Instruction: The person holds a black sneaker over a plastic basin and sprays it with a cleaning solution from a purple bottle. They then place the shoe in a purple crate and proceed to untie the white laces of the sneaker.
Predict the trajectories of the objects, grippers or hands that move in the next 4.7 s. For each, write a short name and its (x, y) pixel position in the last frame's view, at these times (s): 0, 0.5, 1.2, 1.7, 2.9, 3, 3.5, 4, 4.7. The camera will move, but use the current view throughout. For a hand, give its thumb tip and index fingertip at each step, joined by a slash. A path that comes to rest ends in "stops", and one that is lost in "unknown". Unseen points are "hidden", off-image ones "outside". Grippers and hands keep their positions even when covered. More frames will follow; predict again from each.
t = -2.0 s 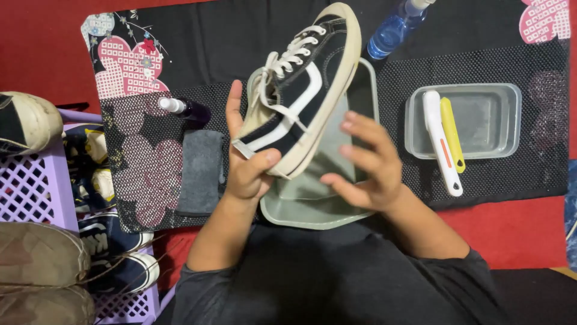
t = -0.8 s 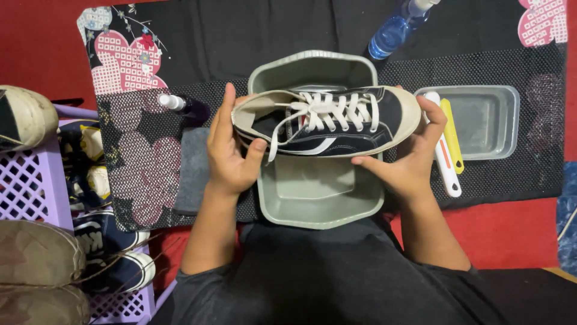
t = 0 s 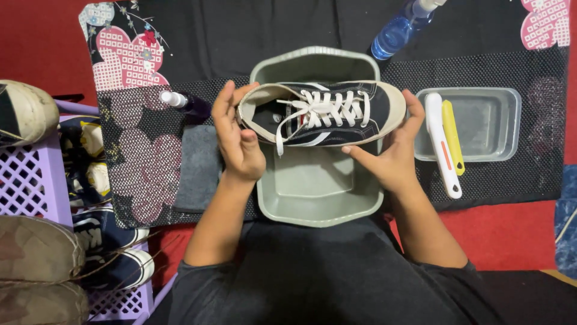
black sneaker with white laces: (320, 115) (319, 69) (320, 104) (323, 107) (322, 112) (322, 112) (321, 112) (317, 109) (318, 102)
grey-green plastic basin: (317, 139) (318, 100) stops
left hand: (246, 138)/(230, 81) (236, 72)/(221, 29) (251, 121)/(241, 75) (246, 126)/(247, 79) (251, 127)/(251, 94) (252, 126)/(250, 95) (250, 123)/(247, 93) (245, 121)/(244, 92) (198, 127)/(160, 117)
right hand: (341, 149)/(405, 93) (347, 110)/(407, 48) (345, 139)/(405, 82) (346, 140)/(407, 84) (350, 140)/(402, 88) (350, 141)/(402, 88) (350, 140)/(405, 88) (354, 141)/(405, 84) (356, 135)/(414, 80)

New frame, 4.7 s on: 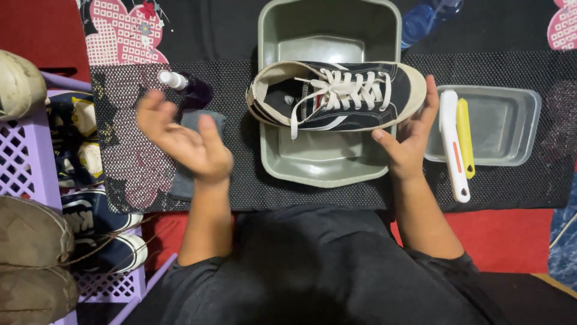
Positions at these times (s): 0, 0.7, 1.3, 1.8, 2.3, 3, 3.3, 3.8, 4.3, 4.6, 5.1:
purple spray bottle: (191, 89) (189, 123) (317, 214) (332, 224) (339, 230) (334, 225) (331, 230) (337, 213) (320, 199) (335, 214) (309, 219)
small clear bottle cap: (165, 78) (140, 130) (301, 194) (326, 216) (336, 226) (333, 220) (328, 226) (336, 208) (308, 188) (322, 193) (192, 179)
left hand: (210, 113)/(171, 99) (208, 114)/(166, 98) (339, 244)/(327, 190) (318, 250)/(350, 205) (332, 242)/(359, 235) (325, 247)/(359, 212) (324, 232)/(341, 220) (331, 228)/(358, 205) (331, 205)/(319, 173) (315, 197)/(345, 178) (183, 191)/(194, 169)
right hand: (368, 132)/(433, 80) (378, 128)/(442, 87) (354, 235)/(378, 190) (342, 242)/(325, 203) (350, 245)/(332, 238) (336, 244)/(312, 212) (335, 247)/(327, 227) (331, 224)/(321, 207) (307, 221)/(311, 189) (347, 227)/(319, 222) (298, 242)/(296, 216)

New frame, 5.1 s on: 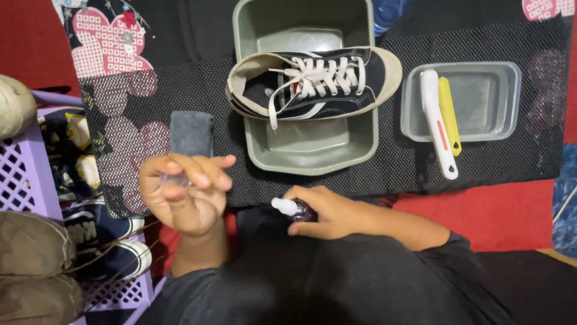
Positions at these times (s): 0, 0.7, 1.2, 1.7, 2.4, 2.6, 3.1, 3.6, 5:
black sneaker with white laces: (314, 84) (314, 84) (314, 84) (314, 84) (314, 84) (314, 84) (314, 84) (314, 84) (352, 138)
purple spray bottle: (299, 210) (342, 176) (364, 161) (433, 149) (450, 158) (438, 155) (492, 135) (449, 131) (410, 123)
small clear bottle cap: (173, 180) (209, 69) (219, 71) (217, 75) (218, 76) (218, 76) (216, 75) hidden (220, 75)
left hand: (164, 192)/(174, 170) (214, 77)/(206, 57) (224, 79)/(216, 65) (221, 82)/(215, 71) (223, 83)/(216, 70) (223, 84)/(216, 71) (220, 84)/(215, 69) (243, 126)/(226, 64) (304, 135)/(334, 125)
right hand: (289, 233)/(286, 209) (359, 167)/(322, 157) (374, 161)/(382, 97) (418, 151)/(473, 117) (429, 152)/(456, 138) (420, 143)/(444, 133) (483, 112)/(562, 105) (433, 121)/(500, 87) (404, 108)/(428, 62)

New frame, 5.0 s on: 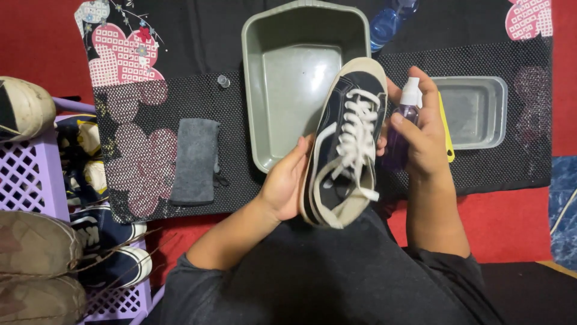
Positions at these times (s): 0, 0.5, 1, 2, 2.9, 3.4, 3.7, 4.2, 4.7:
black sneaker with white laces: (347, 143) (318, 122) (231, 62) (250, 61) (253, 54) (275, 47) (284, 64) (363, 97) (345, 84)
purple spray bottle: (402, 128) (411, 128) (439, 156) (425, 133) (407, 166) (392, 137) (390, 125) (457, 111) (519, 108)
left hand: (302, 140)/(330, 130) (279, 145)/(291, 118) (233, 103)/(223, 72) (230, 95)/(240, 82) (219, 55)/(245, 14) (253, 70)/(240, 38) (269, 95)/(241, 53) (202, 123)/(304, 119) (248, 137)/(300, 113)
right hand: (396, 115)/(416, 72) (405, 122)/(432, 64) (414, 156)/(461, 129) (407, 121)/(456, 97) (390, 150)/(402, 161) (363, 137)/(426, 97) (360, 125)/(429, 80) (445, 95)/(524, 46) (507, 84)/(551, 70)

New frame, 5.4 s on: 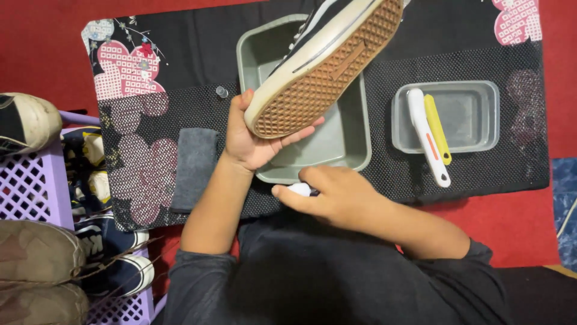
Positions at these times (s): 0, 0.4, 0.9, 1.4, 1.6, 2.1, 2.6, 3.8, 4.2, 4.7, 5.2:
black sneaker with white laces: (325, 63) (279, 54) (305, 87) (299, 64) (311, 60) (322, 77) stops
purple spray bottle: (305, 190) (380, 147) (388, 139) (389, 139) (388, 137) (387, 137) (369, 152) (315, 164) (319, 169) (312, 177) (323, 171)
small clear bottle cap: (221, 92) (221, 92) (221, 92) (221, 92) (221, 92) (221, 92) (221, 92) (297, 144) (304, 149) (305, 161) (349, 157)
left hand: (247, 87)/(299, 85) (244, 115)/(264, 79) (302, 129)/(258, 72) (296, 117)/(237, 71) (322, 120)/(272, 72) (322, 127)/(281, 68) (218, 92)/(209, 67) (301, 146)/(298, 138) (310, 153)/(303, 150) (310, 172)/(299, 145) (320, 195)/(293, 142)
right hand: (302, 196)/(277, 189) (356, 150)/(386, 111) (365, 136)/(399, 100) (365, 134)/(401, 99) (363, 136)/(400, 100) (362, 134)/(401, 98) (352, 154)/(376, 120) (311, 180)/(322, 141) (312, 185)/(326, 146) (303, 198)/(313, 145) (330, 180)/(344, 142)

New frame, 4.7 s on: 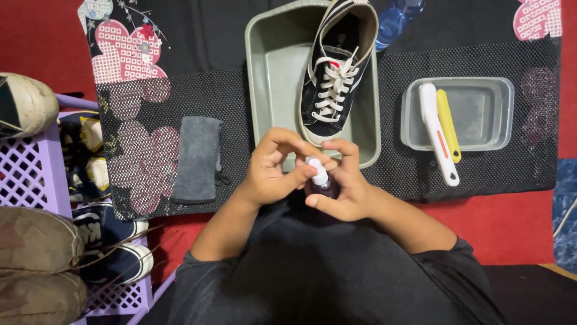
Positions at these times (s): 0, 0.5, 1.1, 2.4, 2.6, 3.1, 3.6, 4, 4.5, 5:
purple spray bottle: (320, 181) (332, 174) (321, 180) (202, 39) stops
small clear bottle cap: (314, 163) (360, 161) (343, 167) (185, 17) stops
left hand: (318, 174)/(306, 145) (326, 196)/(300, 141) (319, 198)/(297, 137) (213, 58)/(161, 26) (212, 60)/(159, 28) (206, 64)/(192, 75) (301, 115)/(290, 78) (308, 103)/(287, 66) (317, 113)/(281, 71) (331, 149)/(281, 75)
right hand: (309, 200)/(322, 146) (337, 183)/(355, 145) (338, 181)/(346, 163) (354, 141)/(367, 117) (345, 141)/(361, 116) (331, 138)/(349, 113) (326, 141)/(365, 89) (325, 121)/(370, 69) (332, 120)/(372, 69) (348, 124)/(391, 68)

